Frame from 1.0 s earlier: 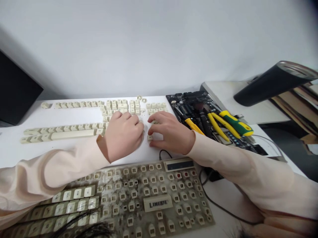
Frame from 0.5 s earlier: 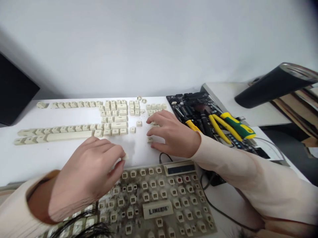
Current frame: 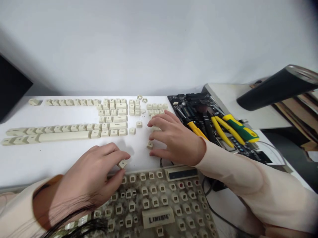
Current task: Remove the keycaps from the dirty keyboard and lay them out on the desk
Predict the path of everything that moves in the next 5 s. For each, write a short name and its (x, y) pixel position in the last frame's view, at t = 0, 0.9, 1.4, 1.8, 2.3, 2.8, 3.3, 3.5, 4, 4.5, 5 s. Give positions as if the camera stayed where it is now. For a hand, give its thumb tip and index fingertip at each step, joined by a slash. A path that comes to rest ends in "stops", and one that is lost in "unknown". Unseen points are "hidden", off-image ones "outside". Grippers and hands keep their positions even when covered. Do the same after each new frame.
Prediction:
small cream keycap: (123, 163) (124, 165) (124, 165) (123, 165) (123, 162) (121, 169) (126, 149) (139, 125) (137, 133) stops
small cream keycap: (150, 145) (149, 146) (148, 137) (147, 131) stops
left hand: (120, 165)/(130, 159) (121, 166)/(129, 164) (121, 167)/(129, 163) (121, 167)/(126, 165) (122, 163)/(128, 156) (120, 167)/(121, 174) (118, 156)/(124, 136) (119, 158)/(125, 139) (122, 164)/(126, 142) (122, 166)/(127, 144) (122, 168)/(128, 146)
right hand: (150, 151)/(152, 143) (149, 149)/(152, 145) (148, 138)/(149, 136) (148, 130)/(149, 130) (148, 139)/(146, 130) (125, 169)/(122, 164) (134, 143)/(131, 147) (144, 125)/(140, 125) (141, 134)/(137, 132) (139, 133)/(140, 133) (146, 107)/(145, 106)

